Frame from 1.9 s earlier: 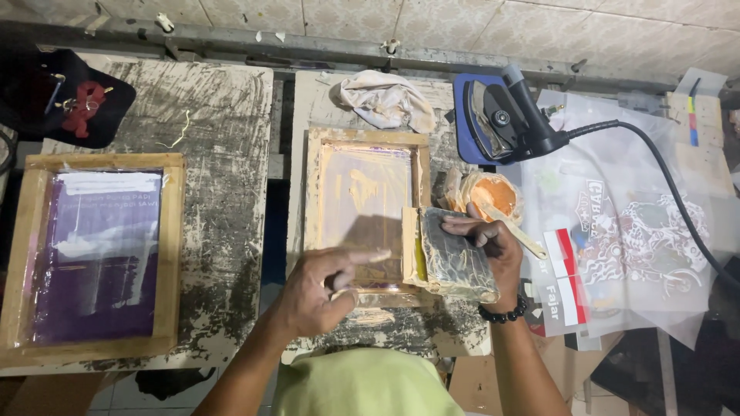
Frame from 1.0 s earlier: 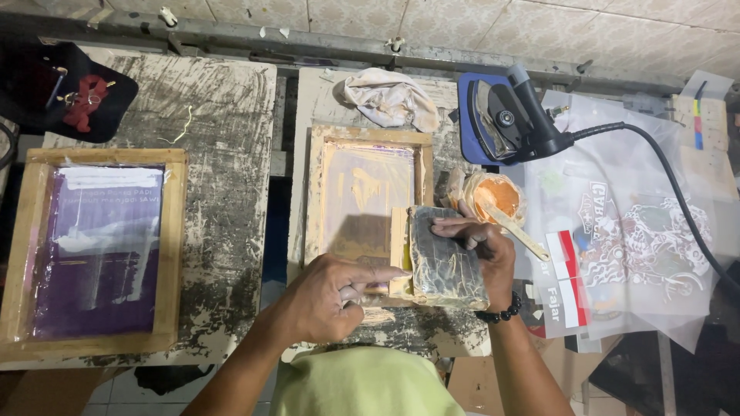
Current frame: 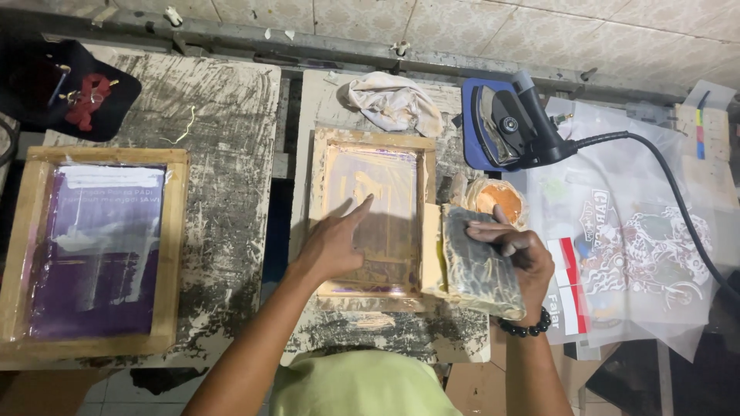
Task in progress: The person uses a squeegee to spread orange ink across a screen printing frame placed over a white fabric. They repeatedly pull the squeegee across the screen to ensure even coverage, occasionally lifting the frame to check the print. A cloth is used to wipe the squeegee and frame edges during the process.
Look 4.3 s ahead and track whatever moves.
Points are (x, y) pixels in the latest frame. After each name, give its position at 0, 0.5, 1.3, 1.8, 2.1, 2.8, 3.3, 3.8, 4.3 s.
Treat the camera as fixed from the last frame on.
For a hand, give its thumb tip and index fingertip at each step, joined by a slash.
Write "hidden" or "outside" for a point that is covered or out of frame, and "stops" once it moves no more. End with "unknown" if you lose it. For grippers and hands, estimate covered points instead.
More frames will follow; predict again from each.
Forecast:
ink-stained metal squeegee: (472, 259) (481, 272) (480, 264) (383, 173) (374, 179) (376, 216) (372, 185) (377, 205) (376, 171)
left hand: (356, 260)/(372, 200) (360, 258)/(374, 217) (349, 248)/(354, 220) (346, 275)/(346, 240) (344, 272)/(341, 237) (344, 270)/(338, 235) (337, 269)/(334, 233) (343, 266)/(334, 230) (343, 266)/(335, 229)
right hand: (479, 252)/(503, 261) (490, 267)/(517, 273) (460, 266)/(496, 256) (399, 191)/(396, 177) (384, 187)/(378, 180) (387, 222)/(381, 215) (376, 187)/(375, 185) (382, 212)/(375, 200) (383, 175)/(380, 172)

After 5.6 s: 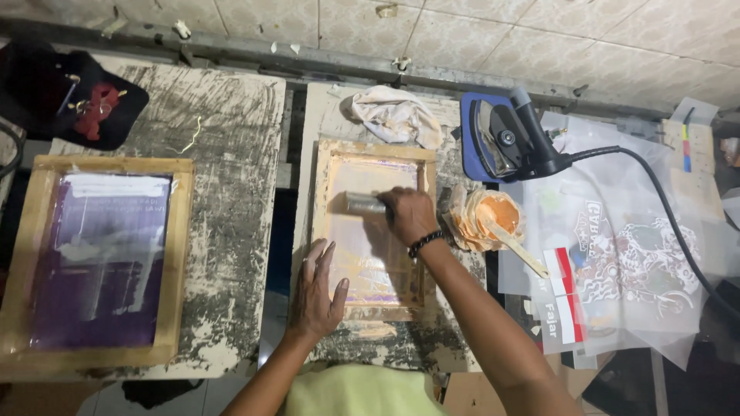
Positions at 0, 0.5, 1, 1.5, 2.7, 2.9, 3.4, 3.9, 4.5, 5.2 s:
ink-stained metal squeegee: (378, 205) (378, 213) (382, 183) (378, 195) (376, 217) (377, 234) (378, 194) (375, 207) (385, 173) (377, 191)
right hand: (390, 208)/(381, 206) (383, 225)/(376, 210) (391, 194)/(384, 182) (387, 193)/(377, 186) (380, 218)/(374, 204) (384, 229)/(375, 221) (386, 190)/(378, 188) (379, 209)/(374, 195) (402, 174)/(386, 167) (388, 187)/(374, 180)

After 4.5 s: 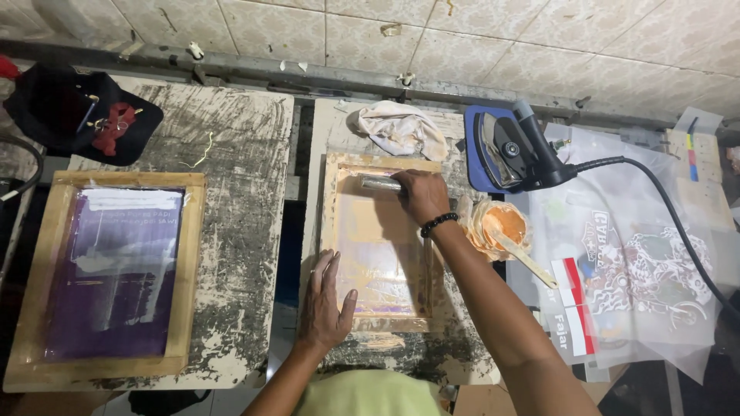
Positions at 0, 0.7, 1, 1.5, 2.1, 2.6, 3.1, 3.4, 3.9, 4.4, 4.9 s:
ink-stained metal squeegee: (391, 184) (382, 197) (381, 232) (386, 233) (382, 213) (384, 231) (387, 196) (390, 221) (391, 234) (391, 216) (393, 265)
left hand: (353, 291)/(338, 255) (353, 289)/(339, 253) (353, 289)/(339, 253) (350, 286)/(341, 250) (340, 283)/(338, 247) (341, 284)/(340, 249) (342, 287)/(339, 251) stops
right hand: (408, 185)/(391, 178) (394, 197)/(380, 191) (392, 230)/(380, 227) (399, 237)/(390, 230) (393, 222)/(388, 217) (394, 240)/(384, 229) (394, 204)/(393, 202) (401, 233)/(394, 224) (403, 244)/(394, 235) (399, 223)/(398, 221) (401, 278)/(398, 264)

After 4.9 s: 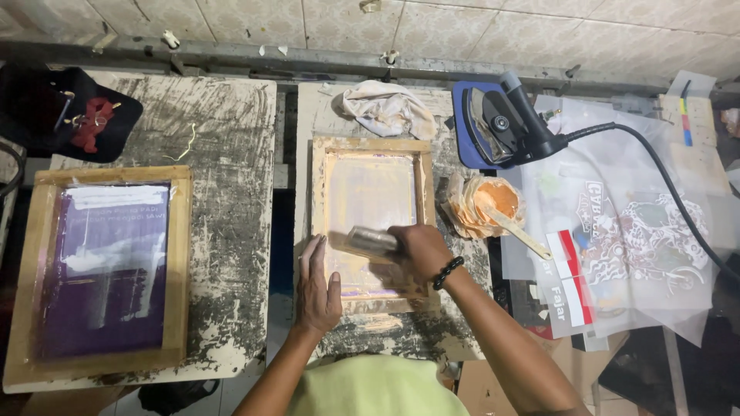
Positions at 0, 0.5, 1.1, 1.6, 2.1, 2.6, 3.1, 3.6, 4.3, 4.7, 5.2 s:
ink-stained metal squeegee: (380, 242) (413, 230) (424, 245) (424, 245) (424, 245) (424, 245) (420, 247) (396, 183) (380, 188) (375, 218) (376, 230)
left hand: (332, 273)/(327, 235) (332, 271)/(327, 237) (327, 299)/(306, 261) (320, 286)/(294, 248) (311, 270)/(292, 234) (319, 286)/(299, 260) (333, 287)/(313, 250) (335, 291)/(310, 248) (337, 291)/(312, 250) stops
right hand: (394, 259)/(391, 246) (410, 234)/(428, 223) (431, 291)/(431, 286) (445, 289)/(448, 281) (452, 272)/(455, 271) (433, 307)/(434, 290) (418, 247)/(443, 233) (408, 198)/(407, 182) (390, 191)/(389, 194) (386, 218)/(388, 215) (386, 225)/(375, 218)

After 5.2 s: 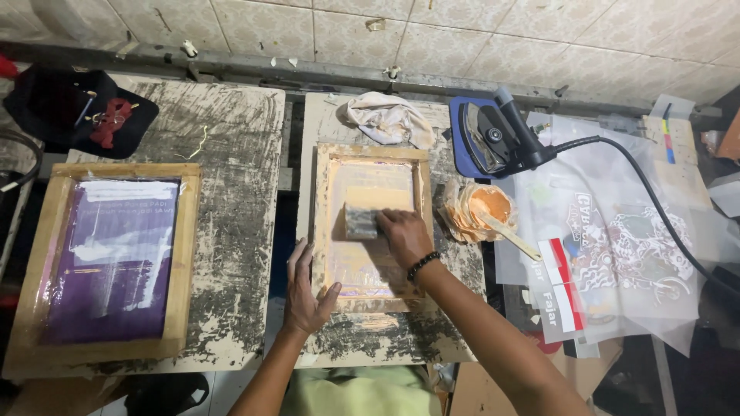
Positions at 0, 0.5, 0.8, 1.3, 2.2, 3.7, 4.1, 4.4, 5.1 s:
ink-stained metal squeegee: (375, 223) (373, 191) (381, 230) (385, 191) (374, 169) (365, 193) (368, 192) (367, 191) (360, 165)
stained white cloth: (391, 120) (391, 120) (391, 120) (391, 120) (367, 76) (288, 165) (285, 183) (292, 145) (278, 288)
left hand: (341, 284)/(316, 245) (338, 284)/(315, 244) (330, 261)/(312, 227) (370, 124)/(379, 88) (367, 102)/(361, 93) (323, 169)/(320, 167) (321, 191)/(322, 187) (324, 156)/(324, 155) (315, 309)/(313, 302)
right hand: (384, 227)/(373, 219) (382, 197)/(384, 195) (390, 238)/(390, 235) (389, 228)/(382, 221) (390, 220)/(380, 206) (389, 231)/(383, 221) (389, 231)/(384, 220) (390, 232)/(383, 221) (390, 190)/(377, 189)

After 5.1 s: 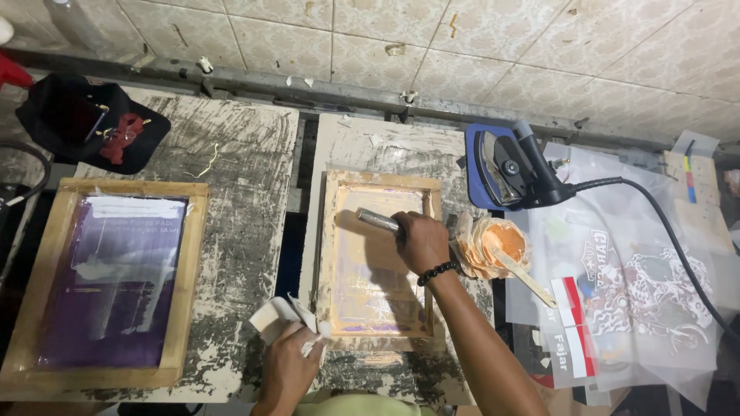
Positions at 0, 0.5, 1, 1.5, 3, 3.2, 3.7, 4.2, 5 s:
ink-stained metal squeegee: (386, 223) (389, 220) (384, 279) (385, 257) (392, 214) (384, 226) (393, 226) (395, 210) (392, 261)
stained white cloth: (286, 321) (288, 321) (287, 321) (291, 322) (310, 270) (310, 268) (307, 292) (309, 299) (308, 320)
left hand: (323, 346)/(321, 338) (322, 340)/(318, 315) (325, 336)/(312, 338) (323, 350)/(316, 319) (303, 251)/(307, 256) (313, 252)/(311, 255) (315, 282)/(312, 285) (328, 316)/(314, 285) (307, 365)/(334, 323)
right hand: (407, 225)/(393, 223) (406, 215)/(392, 216) (401, 275)/(384, 272) (394, 253)/(390, 255) (404, 221)/(401, 217) (393, 232)/(390, 229) (403, 232)/(396, 225) (410, 205)/(400, 205) (408, 261)/(397, 258)

